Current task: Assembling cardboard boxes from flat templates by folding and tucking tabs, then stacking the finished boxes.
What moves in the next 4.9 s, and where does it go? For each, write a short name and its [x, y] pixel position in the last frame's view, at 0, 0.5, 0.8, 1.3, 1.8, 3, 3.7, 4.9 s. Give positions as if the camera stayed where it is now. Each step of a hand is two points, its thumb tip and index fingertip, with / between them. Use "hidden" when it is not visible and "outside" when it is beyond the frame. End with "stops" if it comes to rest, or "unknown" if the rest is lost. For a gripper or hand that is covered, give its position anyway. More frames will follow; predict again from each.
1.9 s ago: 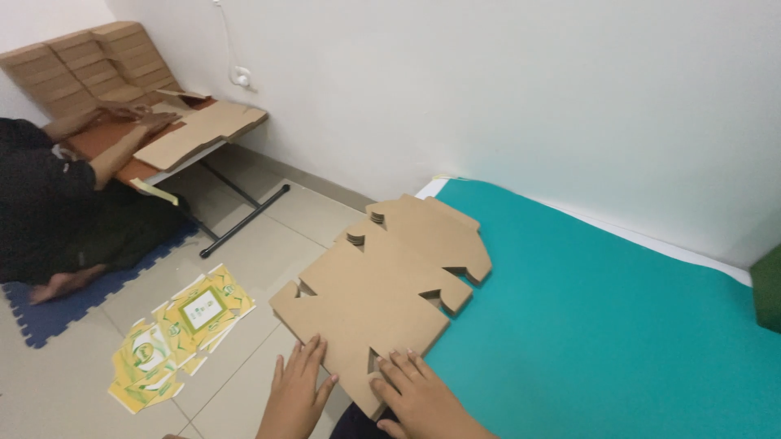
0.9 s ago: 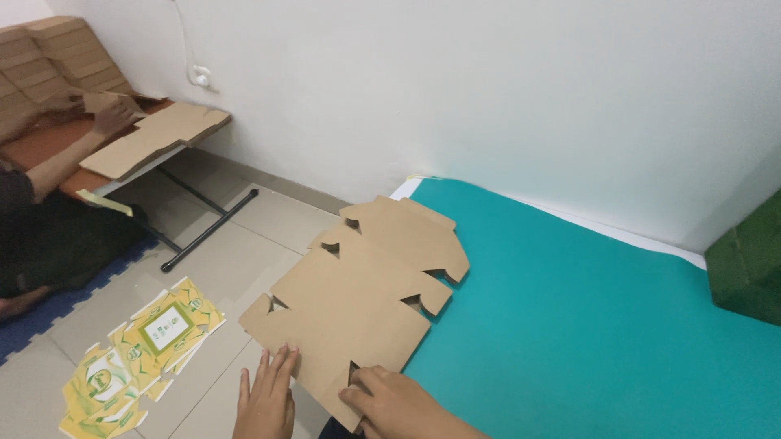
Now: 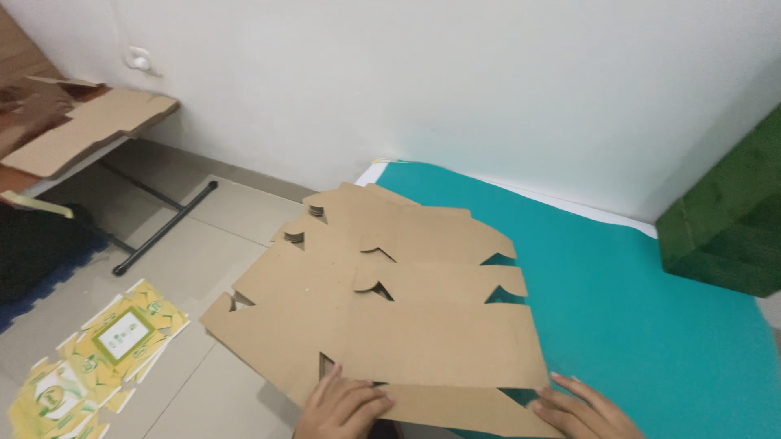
green and brown cardboard box template: [437, 315] [587, 344] [591, 344] [589, 347] [591, 344] [590, 340] [603, 346] [620, 357]
left hand: [383, 412]/[387, 403] [535, 399]/[532, 393] [572, 438]/[576, 397] [525, 416]/[521, 365] outside/[553, 394] outside/[579, 381] outside/[577, 385] [506, 332]/[493, 311]
right hand: [548, 429]/[533, 408] outside [552, 438]/[574, 401] outside/[580, 405] outside/[593, 407] [602, 358]/[602, 333] [578, 416]/[579, 385] outside/[746, 423]

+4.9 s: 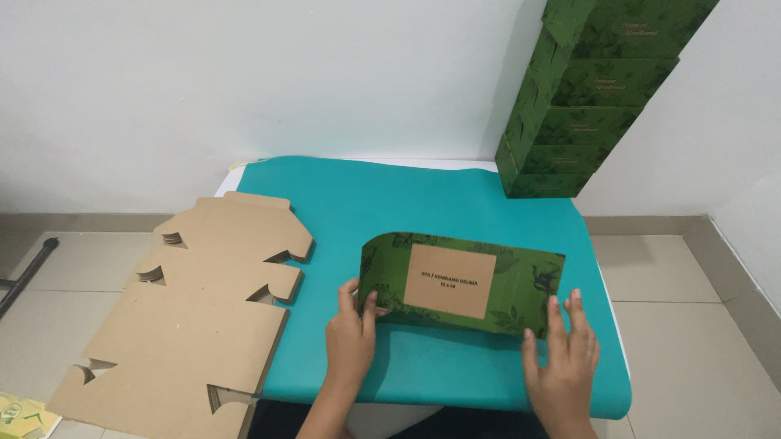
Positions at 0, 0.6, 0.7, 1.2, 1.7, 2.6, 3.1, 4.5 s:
green and brown cardboard box template: [458, 284] [439, 268] [438, 269] [438, 269] [439, 267] [476, 301] [461, 296] [466, 305]
left hand: [372, 298]/[359, 283] [419, 337]/[400, 314] [442, 362]/[404, 319] [432, 360]/[407, 320] [425, 358]/[408, 320] [363, 347]/[378, 316] [350, 335]/[340, 329] [374, 370]/[372, 333]
right hand: [530, 338]/[554, 300] [451, 336]/[458, 311] [440, 336]/[441, 311] [495, 345]/[495, 328] [488, 295]/[494, 263] [454, 369]/[439, 334] [401, 385]/[415, 337] [417, 362]/[415, 336]

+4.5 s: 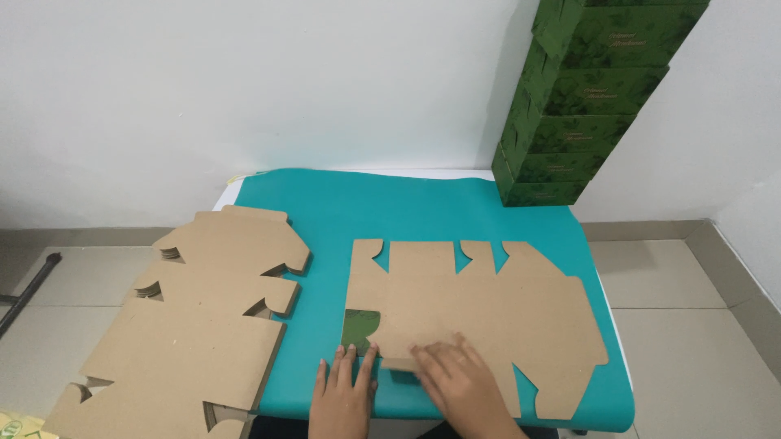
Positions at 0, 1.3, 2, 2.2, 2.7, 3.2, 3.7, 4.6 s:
green and brown cardboard box template: [465, 317] [466, 315] [467, 315] [465, 313] [465, 313] [466, 315] [462, 310] [449, 281]
left hand: [374, 385]/[372, 347] [416, 402]/[390, 356] [502, 425]/[474, 352] [501, 423]/[474, 353] [500, 426]/[475, 355] [503, 426]/[475, 358] [503, 431]/[471, 356] [455, 344]/[421, 308]
right hand: [416, 376]/[414, 349] [486, 420]/[482, 360] [495, 361]/[509, 322] [486, 375]/[487, 355] [485, 389]/[486, 358] [562, 377]/[568, 346] [525, 370]/[527, 363] [492, 405]/[494, 383]

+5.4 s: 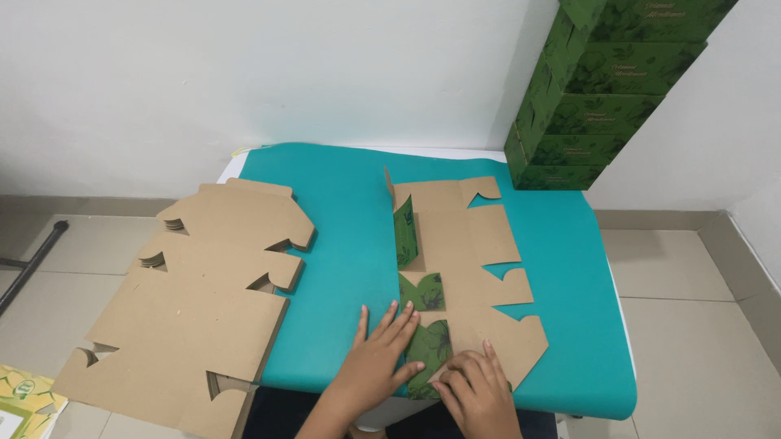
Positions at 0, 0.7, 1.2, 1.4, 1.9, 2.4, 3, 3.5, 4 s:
green and brown cardboard box template: [461, 283] [462, 286] [469, 281] [466, 290] [466, 314] [467, 295] [464, 296] stops
left hand: [422, 363]/[416, 313] [431, 384]/[430, 339] [463, 421]/[459, 367] [437, 397]/[455, 373] [340, 353]/[391, 340] [348, 326]/[334, 306] [357, 341]/[334, 309] [389, 366]/[353, 329] [411, 390]/[359, 329]
right hand: [436, 386]/[444, 386] [484, 410]/[477, 386] [475, 410]/[469, 377] [500, 403]/[499, 364] [453, 417]/[440, 400] [398, 352]/[389, 335] [396, 324]/[402, 296] [381, 331]/[388, 304] [393, 364]/[386, 335]

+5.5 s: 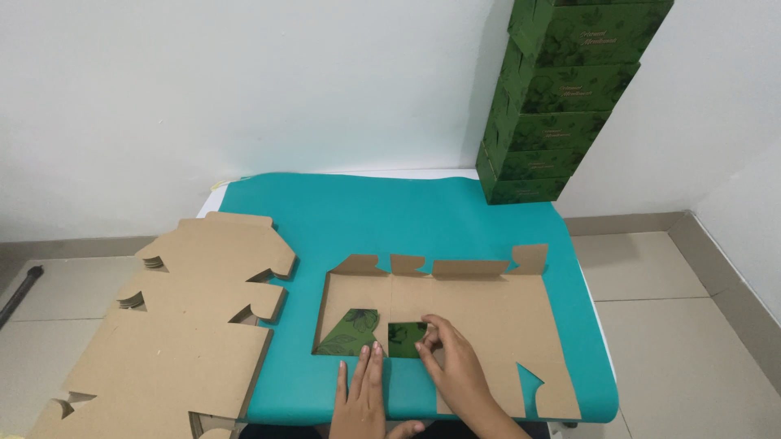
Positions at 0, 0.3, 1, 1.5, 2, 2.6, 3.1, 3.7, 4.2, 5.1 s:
green and brown cardboard box template: [437, 316] [436, 316] [436, 317] [435, 315] [436, 317] [427, 313] [427, 313] [427, 312] [427, 311] [421, 310]
left hand: [428, 425]/[379, 354] [432, 414]/[392, 355] [435, 426]/[392, 356] [452, 415]/[397, 358] [482, 431]/[443, 356] [484, 431]/[438, 354] [484, 433]/[439, 356] [457, 354]/[427, 305] [456, 344]/[456, 348] [394, 363]/[386, 342]
right hand: [421, 349]/[424, 321] [416, 352]/[421, 311] [450, 420]/[431, 380] [479, 348]/[489, 330] [496, 387]/[502, 359] [572, 400]/[569, 362] [542, 356]/[557, 331] [509, 369]/[510, 329] [511, 345]/[509, 333] [490, 345]/[491, 331]

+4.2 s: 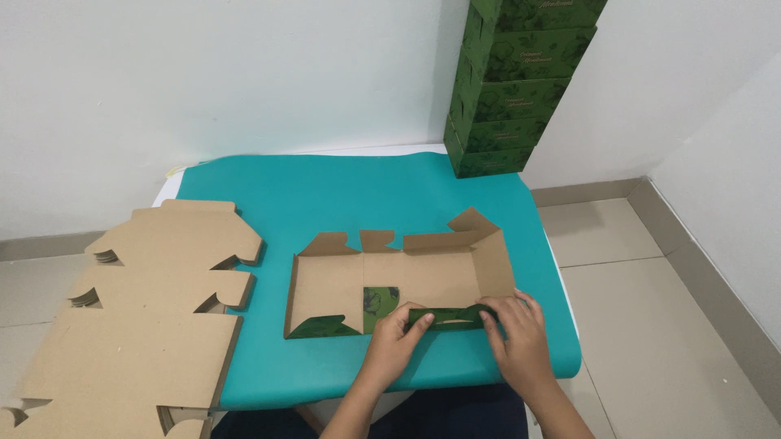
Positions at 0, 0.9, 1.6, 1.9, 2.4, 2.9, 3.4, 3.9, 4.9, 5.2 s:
green and brown cardboard box template: [400, 288] [395, 287] [406, 274] [406, 272] [408, 270] [420, 267] stops
left hand: [430, 318]/[430, 322] [369, 341]/[361, 321] [439, 326]/[436, 324] [437, 325]/[439, 313] [407, 330]/[407, 322] [429, 348]/[402, 301] [414, 340]/[417, 322] [414, 341]/[416, 324] [401, 334]/[396, 335] [399, 336]/[393, 339]
right hand: [483, 315]/[480, 304] [463, 317]/[463, 304] [465, 330]/[454, 315] [468, 335]/[455, 309] [515, 311]/[509, 271] [460, 335]/[452, 297] [446, 320]/[445, 306] [442, 326]/[430, 316] [431, 327]/[414, 316] [432, 327]/[415, 317]

